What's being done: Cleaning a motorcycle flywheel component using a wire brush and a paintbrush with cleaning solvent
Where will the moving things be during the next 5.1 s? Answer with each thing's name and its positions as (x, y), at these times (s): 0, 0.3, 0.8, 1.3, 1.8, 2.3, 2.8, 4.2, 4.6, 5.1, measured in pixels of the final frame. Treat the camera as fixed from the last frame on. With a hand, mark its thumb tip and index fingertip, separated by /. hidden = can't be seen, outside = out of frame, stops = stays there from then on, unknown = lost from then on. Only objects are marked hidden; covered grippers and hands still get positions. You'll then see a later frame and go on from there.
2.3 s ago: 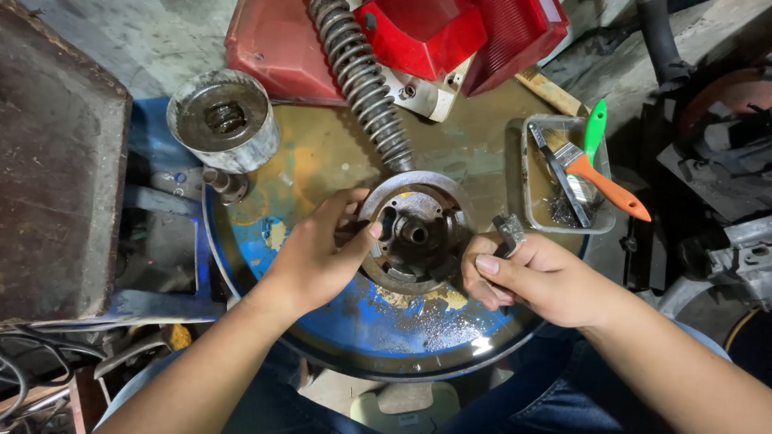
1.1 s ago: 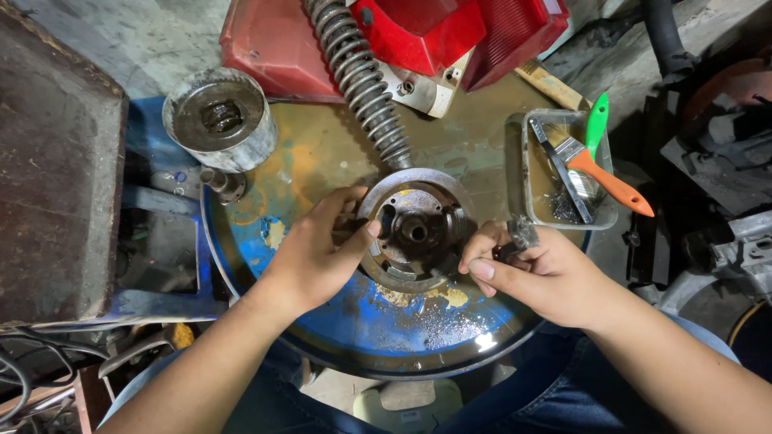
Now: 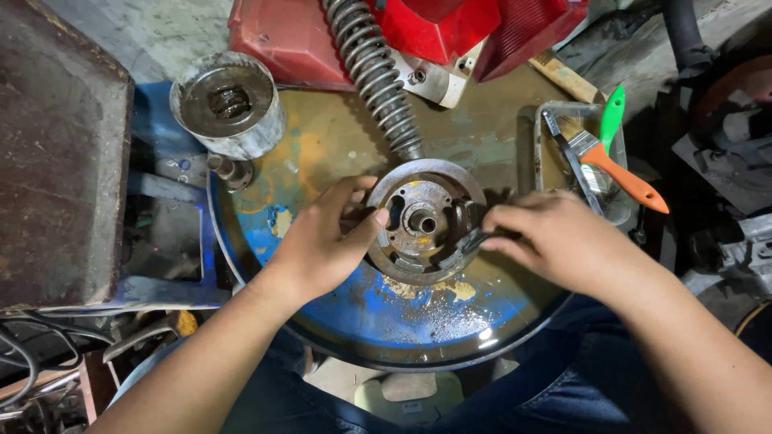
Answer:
small dark wire brush: (486, 237) (479, 258) (478, 251) (491, 233) (479, 255) (491, 222) (491, 210) (487, 207) (489, 188) (483, 200)
right hand: (484, 245)/(487, 235) (482, 269)/(475, 260) (482, 261)/(476, 248) (496, 240)/(502, 232) (481, 273)/(485, 268) (498, 229)/(504, 229) (499, 218)/(510, 216) (491, 210)/(503, 210) (496, 192)/(509, 188) (483, 205)/(497, 203)

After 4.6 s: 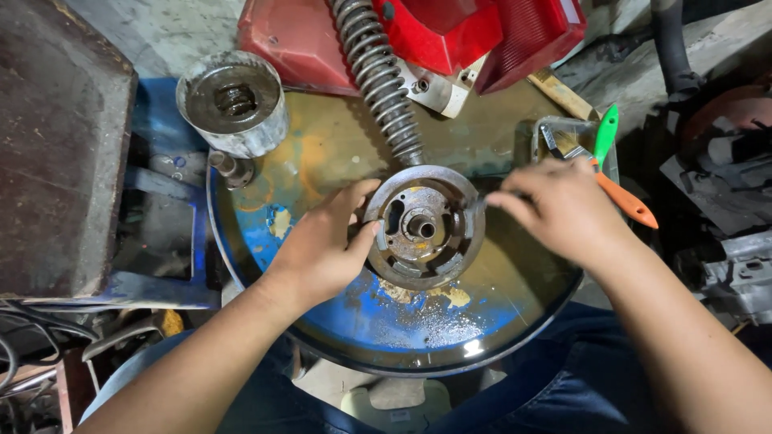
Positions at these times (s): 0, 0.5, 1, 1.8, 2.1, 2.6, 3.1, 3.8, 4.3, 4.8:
small dark wire brush: (486, 198) (480, 209) (479, 214) (488, 182) (483, 182) (477, 214) (482, 194) (480, 190) (477, 173) (476, 206)
right hand: (494, 202)/(505, 198) (480, 214)/(494, 212) (480, 222)/(492, 221) (496, 186)/(508, 185) (490, 187)/(501, 185) (479, 221)/(488, 219) (486, 198)/(499, 200) (485, 194)/(493, 192) (480, 178)/(491, 178) (481, 211)/(488, 214)

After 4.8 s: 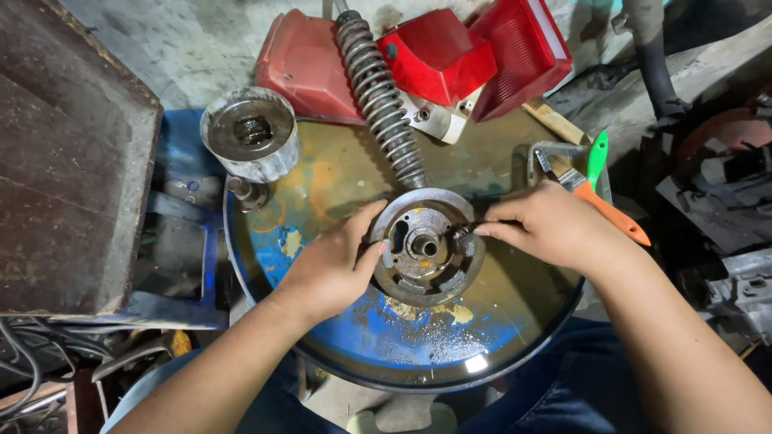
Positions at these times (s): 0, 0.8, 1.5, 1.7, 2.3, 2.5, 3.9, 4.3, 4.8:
small dark wire brush: (476, 225) (467, 198) (473, 198) (473, 230) (479, 243) (481, 234) (480, 254) (476, 267) (470, 285)
right hand: (481, 231)/(488, 233) (466, 201)/(479, 205) (480, 198)/(489, 196) (480, 233)/(490, 234) (485, 242)/(492, 243) (491, 240)/(498, 242) (489, 257)/(487, 253) (485, 270)/(483, 266) (480, 285)/(479, 282)

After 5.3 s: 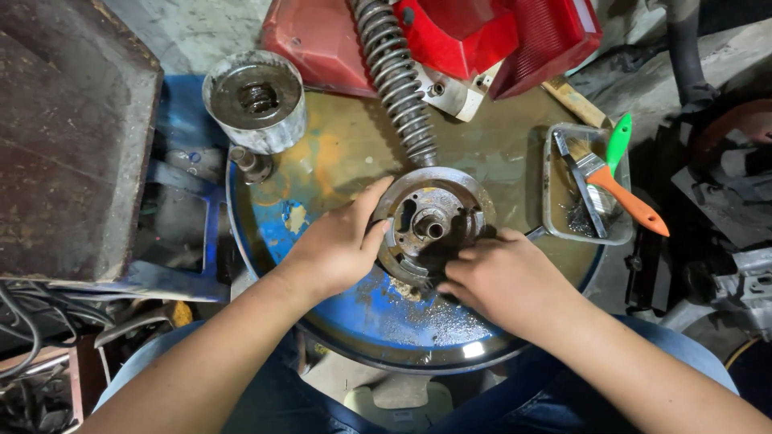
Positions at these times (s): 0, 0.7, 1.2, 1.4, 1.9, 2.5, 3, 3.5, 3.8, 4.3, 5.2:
small dark wire brush: (439, 285) (431, 287) (425, 264) (428, 286) (423, 268) (400, 255) (392, 260) (390, 241) (401, 210) (397, 223) (398, 219)
left hand: (385, 219)/(386, 181) (385, 223)/(389, 185) (384, 226)/(390, 183) (385, 223)/(390, 183) (386, 213)/(391, 183) (381, 183)/(396, 179) (381, 181)/(394, 184) (381, 177)/(389, 188) (380, 176)/(397, 185) (382, 176)/(402, 183) (365, 174)/(396, 185)
right hand: (451, 286)/(456, 282) (447, 289)/(450, 285) (440, 271)/(446, 262) (439, 288)/(438, 281) (434, 274)/(441, 269) (405, 257)/(418, 254) (401, 257)/(416, 257) (403, 242)/(422, 240) (418, 213)/(434, 211) (409, 229)/(426, 228) (410, 223)/(426, 220)

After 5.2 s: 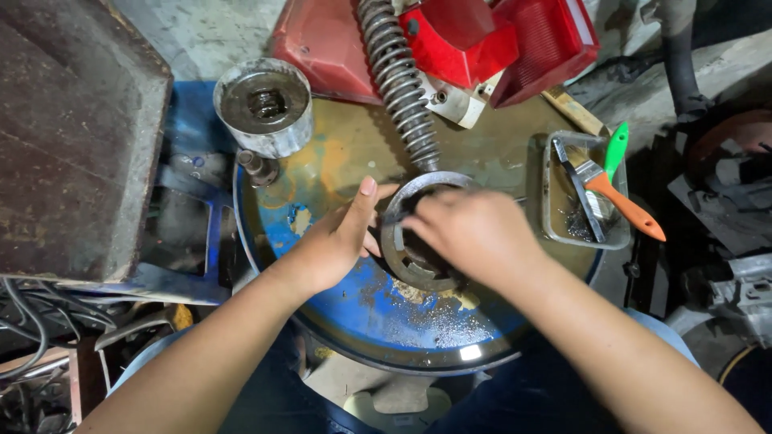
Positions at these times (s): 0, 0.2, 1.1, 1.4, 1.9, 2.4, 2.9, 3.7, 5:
small dark wire brush: (401, 221) (455, 170) (444, 179) (461, 175) (464, 183) (461, 180) (480, 186) (476, 185) (490, 212)
left hand: (371, 175)/(399, 188) (370, 178)/(396, 190) (385, 179)/(404, 187) (388, 182)/(405, 190) (392, 184)/(400, 191) (395, 185)/(403, 191) (392, 184)/(404, 189) (394, 179)/(403, 189) (383, 188)/(418, 202)
right hand: (413, 224)/(429, 222) (462, 180)/(480, 173) (448, 189)/(463, 185) (470, 183)/(484, 181) (473, 191)/(485, 186) (470, 187)/(483, 184) (490, 193)/(501, 188) (483, 188)/(496, 190) (495, 220)/(522, 224)

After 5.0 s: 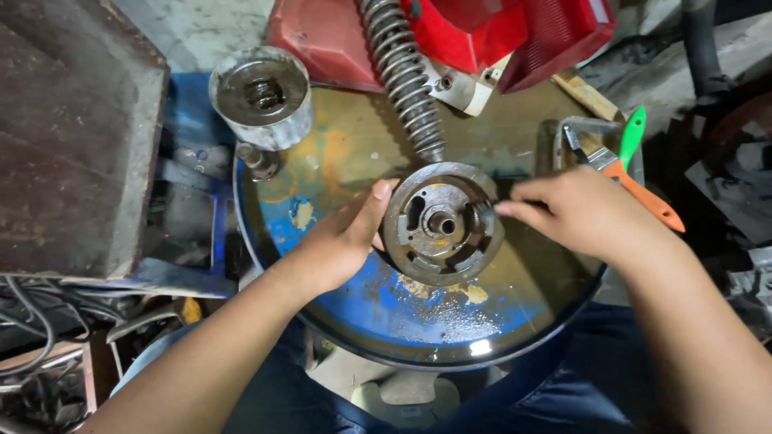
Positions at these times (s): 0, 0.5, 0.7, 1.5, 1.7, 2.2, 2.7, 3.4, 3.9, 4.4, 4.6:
small dark wire brush: (497, 205) (502, 227) (501, 233) (490, 255) (489, 256) (491, 260) (463, 279) (477, 273) (460, 276) (468, 288) (490, 259)
left hand: (385, 184)/(421, 197) (382, 186)/(417, 195) (387, 189)/(414, 192) (391, 188)/(400, 186) (391, 188)/(400, 188) (391, 187)/(399, 188) (391, 187)/(401, 190) (395, 191)/(402, 197) (394, 191)/(398, 199) (408, 195)/(397, 197) (411, 200)/(397, 199)
right hand: (502, 213)/(530, 217) (502, 235)/(523, 241) (503, 240)/(518, 237) (501, 258)/(497, 256) (502, 257)/(496, 255) (505, 262)/(500, 259) (472, 286)/(476, 283) (490, 276)/(498, 276) (470, 280)/(484, 279) (480, 286)/(484, 286) (505, 261)/(509, 260)

